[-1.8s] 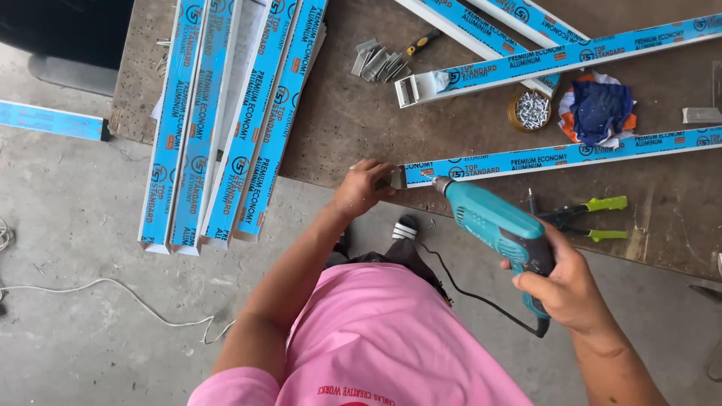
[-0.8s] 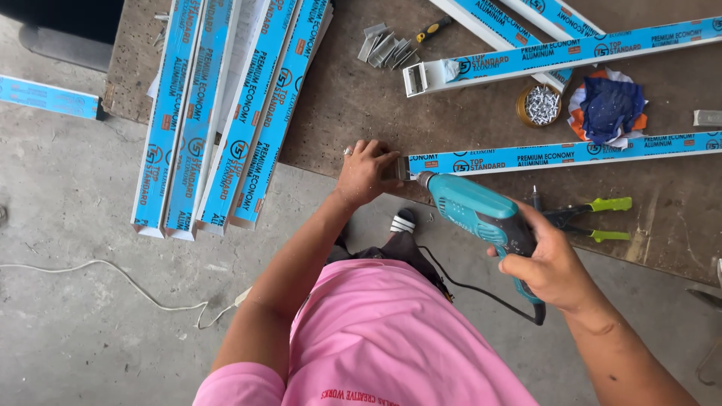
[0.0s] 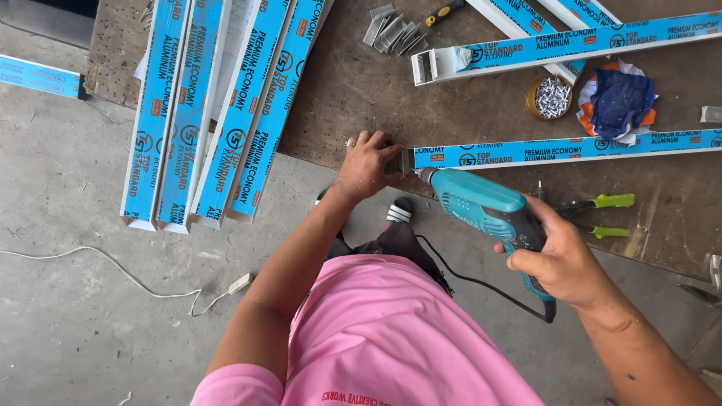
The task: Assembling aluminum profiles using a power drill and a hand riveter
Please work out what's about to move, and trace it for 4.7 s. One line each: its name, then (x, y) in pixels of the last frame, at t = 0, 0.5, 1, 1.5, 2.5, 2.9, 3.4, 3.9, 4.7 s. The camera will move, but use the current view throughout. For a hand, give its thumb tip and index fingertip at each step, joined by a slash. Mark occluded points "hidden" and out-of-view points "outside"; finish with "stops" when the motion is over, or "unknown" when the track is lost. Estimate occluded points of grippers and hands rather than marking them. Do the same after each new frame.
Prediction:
teal power drill: (487, 211) (483, 208) (480, 202) (478, 196) (457, 173) (467, 175) (466, 173) (463, 176) (455, 173)
aluminum profile with blue film: (566, 149) (566, 149) (564, 147) (563, 142) (561, 132) stops
right hand: (513, 259)/(499, 205) (509, 257)/(496, 200) (508, 250)/(492, 193) (513, 247)/(494, 185) (525, 219)/(470, 159) (532, 219)/(478, 160) (535, 215)/(477, 160) (534, 215)/(474, 161) (527, 208)/(462, 160)

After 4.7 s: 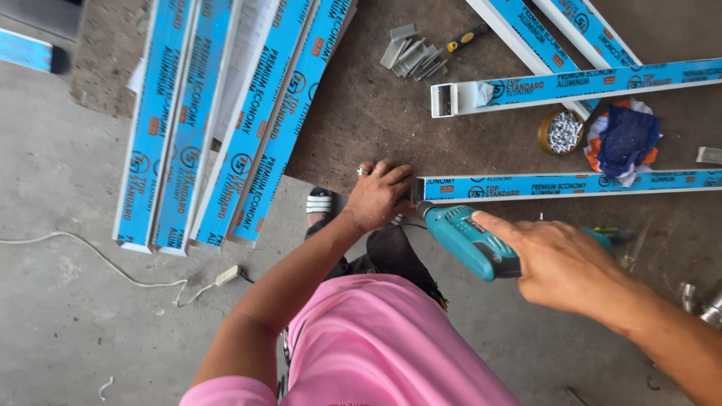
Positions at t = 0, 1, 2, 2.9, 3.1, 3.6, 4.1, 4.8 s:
teal power drill: (472, 240) (485, 237) (674, 266) (661, 261) stops
aluminum profile with blue film: (570, 185) (569, 193) (604, 191) (643, 187) (653, 200) (676, 229) (684, 237) (689, 237)
left hand: (416, 206)/(413, 176) (413, 208)/(411, 179) (412, 205)/(408, 197) (454, 146)/(443, 160) (455, 170)/(449, 185) (473, 204)/(461, 216) (485, 213)/(472, 224) (502, 209)/(480, 219)
right hand: (535, 274)/(474, 214) (548, 271)/(494, 208) (640, 268)/(698, 264) (521, 248)/(562, 221) (485, 219)/(485, 218) (464, 224)/(463, 231) (470, 225)/(467, 235) (498, 237)/(495, 242)

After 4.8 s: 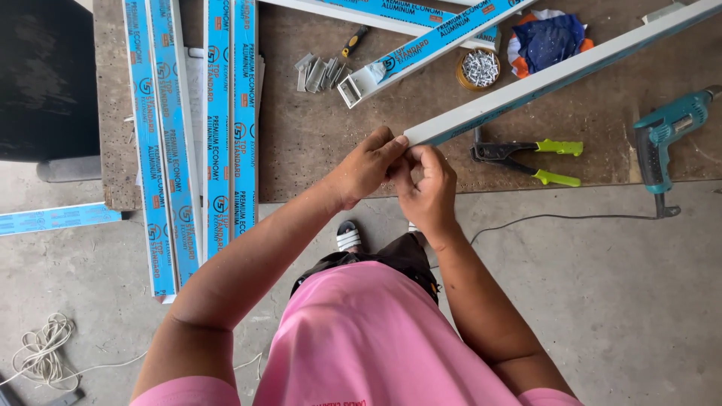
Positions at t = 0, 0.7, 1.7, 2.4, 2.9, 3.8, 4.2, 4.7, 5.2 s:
hand riveter with green handles: (523, 158) (523, 158) (523, 158) (514, 161) (490, 176) (471, 152) (505, 126) (601, 136) (681, 378)
aluminum profile with blue film: (564, 73) (567, 66) (603, 54) (571, 64) (549, 67) (540, 53) (546, 34) (599, 1) outside
left hand: (406, 136)/(400, 155) (403, 126)/(401, 147) (404, 116)/(417, 125) (393, 148)/(409, 136) (387, 153)/(405, 145) (397, 131)/(408, 135) (431, 140)/(399, 91) (514, 128)/(517, 35) outside
right hand: (407, 157)/(405, 161) (403, 147)/(416, 158) (460, 130)/(452, 99) (534, 189)/(533, 151) (484, 195)/(485, 215) (452, 168)/(472, 185) (507, 149)/(480, 160) (582, 186)/(530, 161) (645, 389)/(618, 351)

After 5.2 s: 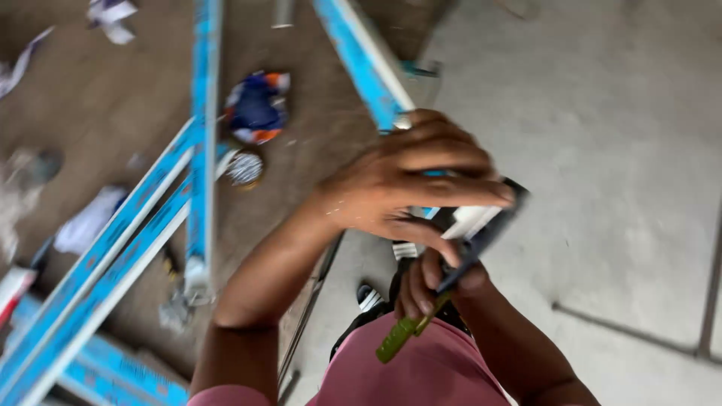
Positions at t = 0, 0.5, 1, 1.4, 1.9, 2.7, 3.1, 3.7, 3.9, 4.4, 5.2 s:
hand riveter with green handles: (463, 259) (565, 232) (541, 242) (503, 247) (500, 238) (532, 175) (537, 190) (506, 180) (507, 186) (498, 211) (502, 191)
aluminum profile with blue film: (370, 73) (448, 57) (398, 69) (356, 56) (344, 43) (350, 19) (344, 18) (338, 8) (334, 6) (314, 0) (316, 7)
left hand: (463, 269)/(502, 194) (568, 249)/(614, 173) (543, 262)/(575, 192) (497, 263)/(480, 203) (487, 227)/(466, 200) (490, 218)/(467, 161) (502, 196)/(455, 161) (346, 209)/(359, 200) (454, 205)/(453, 156) (395, 219)/(389, 163) (404, 216)/(392, 158)
right hand: (474, 277)/(432, 286) (573, 271)/(527, 279) (544, 273)/(495, 286) (519, 273)/(462, 292) (516, 267)/(453, 285) (536, 228)/(474, 240) (520, 194)/(488, 204) (521, 242)/(466, 244) (518, 252)/(464, 250) (535, 260)/(431, 219) (497, 271)/(428, 264)

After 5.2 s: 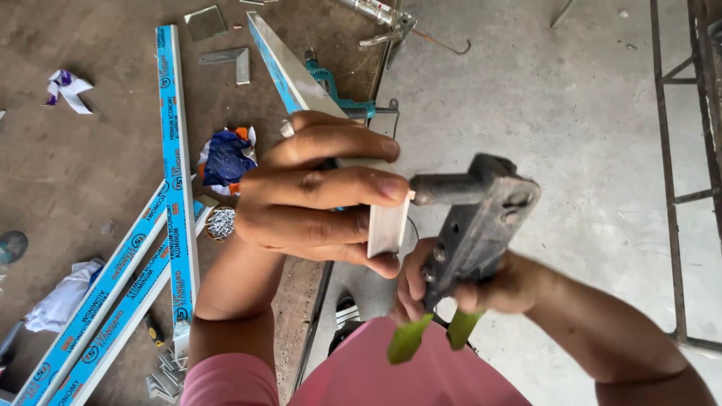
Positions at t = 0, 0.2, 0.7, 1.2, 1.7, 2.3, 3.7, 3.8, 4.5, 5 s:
hand riveter with green handles: (469, 246) (476, 249) (497, 257) (495, 241) (491, 241) (451, 234) (321, 186) (318, 187) (273, 207) (286, 210)
aluminum profile with blue film: (302, 92) (302, 89) (304, 87) (300, 92) (313, 121) (262, 183) (288, 147) stops
small blind rivet: hidden hidden hidden hidden hidden hidden hidden hidden (212, 213) (267, 238)
left hand: (396, 269)/(380, 220) (407, 270)/(393, 226) (421, 268)/(401, 221) (411, 274)/(392, 223) (399, 292)/(344, 268) (258, 385)/(259, 366) (214, 227)/(215, 223) (212, 223)/(213, 221) (212, 209)/(195, 213) (266, 240)/(261, 240)
right hand: (473, 307)/(418, 300) (443, 329)/(436, 306) (517, 321)/(454, 315) (523, 298)/(454, 314) (493, 306)/(463, 293) (434, 242)/(443, 244) (314, 196)/(323, 191) (311, 196)/(320, 192) (269, 212)/(280, 209) (299, 210)/(281, 203)

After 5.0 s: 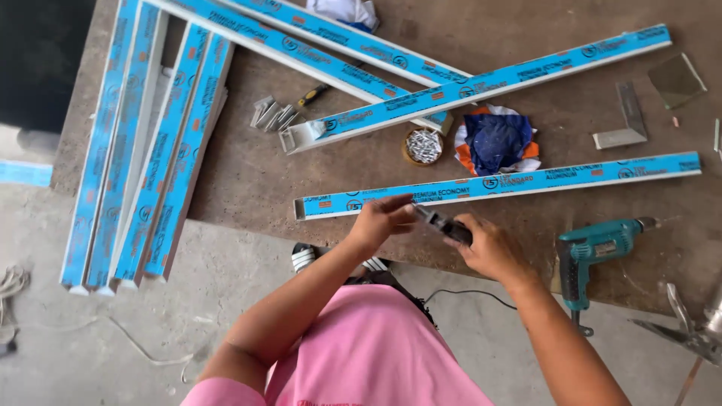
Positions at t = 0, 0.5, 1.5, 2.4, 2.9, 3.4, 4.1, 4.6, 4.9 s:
teal power drill: (593, 250) (598, 244) (336, 217) (327, 205) (323, 201) (314, 198) (321, 195) (305, 193) (310, 191)
hand riveter with green handles: (449, 228) (470, 214) (470, 214) (470, 214) (470, 214) (470, 214) (470, 214) hidden hidden
aluminum profile with blue film: (499, 185) (505, 188) (521, 196) (527, 197) (530, 198) (524, 198) (527, 200) stops
left hand: (414, 207)/(411, 196) (306, 222)/(299, 193) (300, 217)/(298, 187) (304, 217)/(302, 191) (306, 216)/(304, 194) (300, 213)/(300, 186) (300, 213)/(300, 188) stops
right hand: (450, 242)/(458, 221) (545, 246)/(628, 252) (323, 240)/(322, 197) (311, 223)/(311, 185) (306, 218)/(309, 178) (299, 207)/(300, 168) (302, 208)/(305, 172) (286, 199)/(287, 161) (288, 197)/(289, 162)

